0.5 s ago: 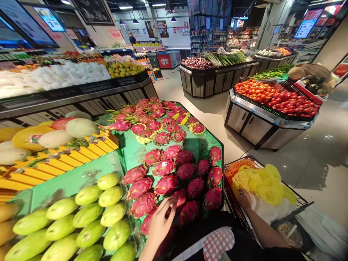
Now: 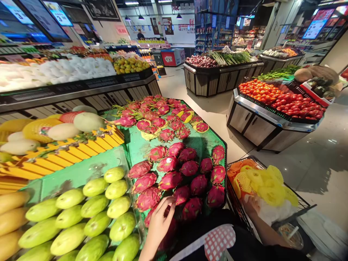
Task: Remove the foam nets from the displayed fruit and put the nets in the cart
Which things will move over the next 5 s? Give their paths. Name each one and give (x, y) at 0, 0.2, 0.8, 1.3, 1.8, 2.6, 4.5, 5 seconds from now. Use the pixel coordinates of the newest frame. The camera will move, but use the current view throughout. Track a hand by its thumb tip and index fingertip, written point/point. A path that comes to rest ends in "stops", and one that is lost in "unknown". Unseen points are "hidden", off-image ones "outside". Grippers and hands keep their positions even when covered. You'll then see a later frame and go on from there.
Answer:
dragon fruit with green scales: (183, 133) (183, 133) (183, 133) (175, 125) (185, 132) hidden hidden hidden
left hand: (175, 204)/(177, 205) (173, 205)/(176, 205) (165, 213)/(169, 213) (148, 223)/(154, 221) (160, 210)/(165, 209) (159, 213)/(165, 213) (162, 212)/(168, 211) (164, 210)/(169, 211)

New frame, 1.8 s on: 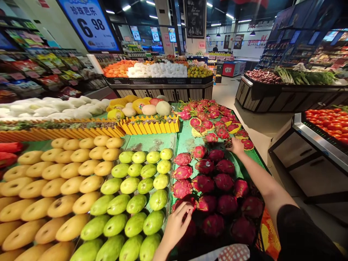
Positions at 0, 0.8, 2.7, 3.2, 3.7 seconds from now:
dragon fruit with green scales: (228, 144) hidden hidden hidden (254, 166)

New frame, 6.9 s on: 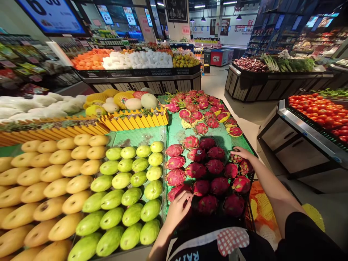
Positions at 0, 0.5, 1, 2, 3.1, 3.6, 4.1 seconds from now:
red dragon fruit: (201, 128) (201, 128) (201, 128) (214, 129) (245, 146) stops
left hand: (190, 198)/(193, 200) (192, 199)/(195, 201) (189, 197)/(192, 200) (177, 188)/(181, 187) (185, 196)/(188, 195) (188, 194)/(192, 193) (190, 190)/(195, 189)
right hand: (230, 154)/(232, 151) (231, 156)/(231, 150) (224, 140)/(229, 136) (215, 137)/(217, 125) (242, 142)/(249, 140) (242, 149)/(243, 141) (238, 136)/(243, 136)

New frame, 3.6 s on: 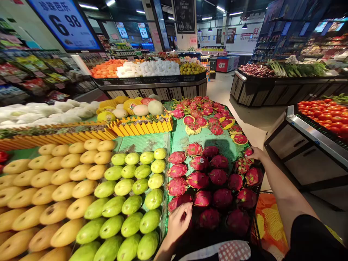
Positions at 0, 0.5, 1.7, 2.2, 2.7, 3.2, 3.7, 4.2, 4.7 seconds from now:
red dragon fruit: (240, 138) (240, 138) hidden (234, 196) (216, 217) (219, 211) (232, 183) (242, 184) (240, 178)
yellow foam net: (237, 141) (237, 141) hidden (232, 194) (198, 187) (165, 192) (175, 191) (140, 186) (184, 214)
left hand: (188, 208)/(193, 207) (190, 204)/(196, 202) (212, 194)/(213, 187) (219, 208)/(222, 207) (177, 181)/(178, 184) (140, 186)/(141, 190) (148, 189)/(149, 196) (119, 194)/(121, 201) (182, 193)/(176, 201)
right hand: (247, 158)/(248, 149) (243, 144)/(248, 144) unknown

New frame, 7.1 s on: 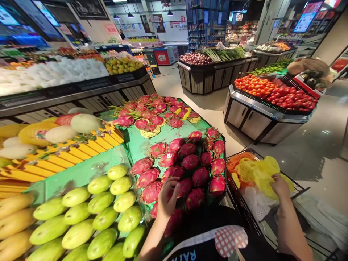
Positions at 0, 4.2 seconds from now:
red dragon fruit: (151, 128) (139, 138)
yellow foam net: (149, 133) (143, 141)
left hand: (178, 184)/(179, 188) (145, 145)/(131, 137)

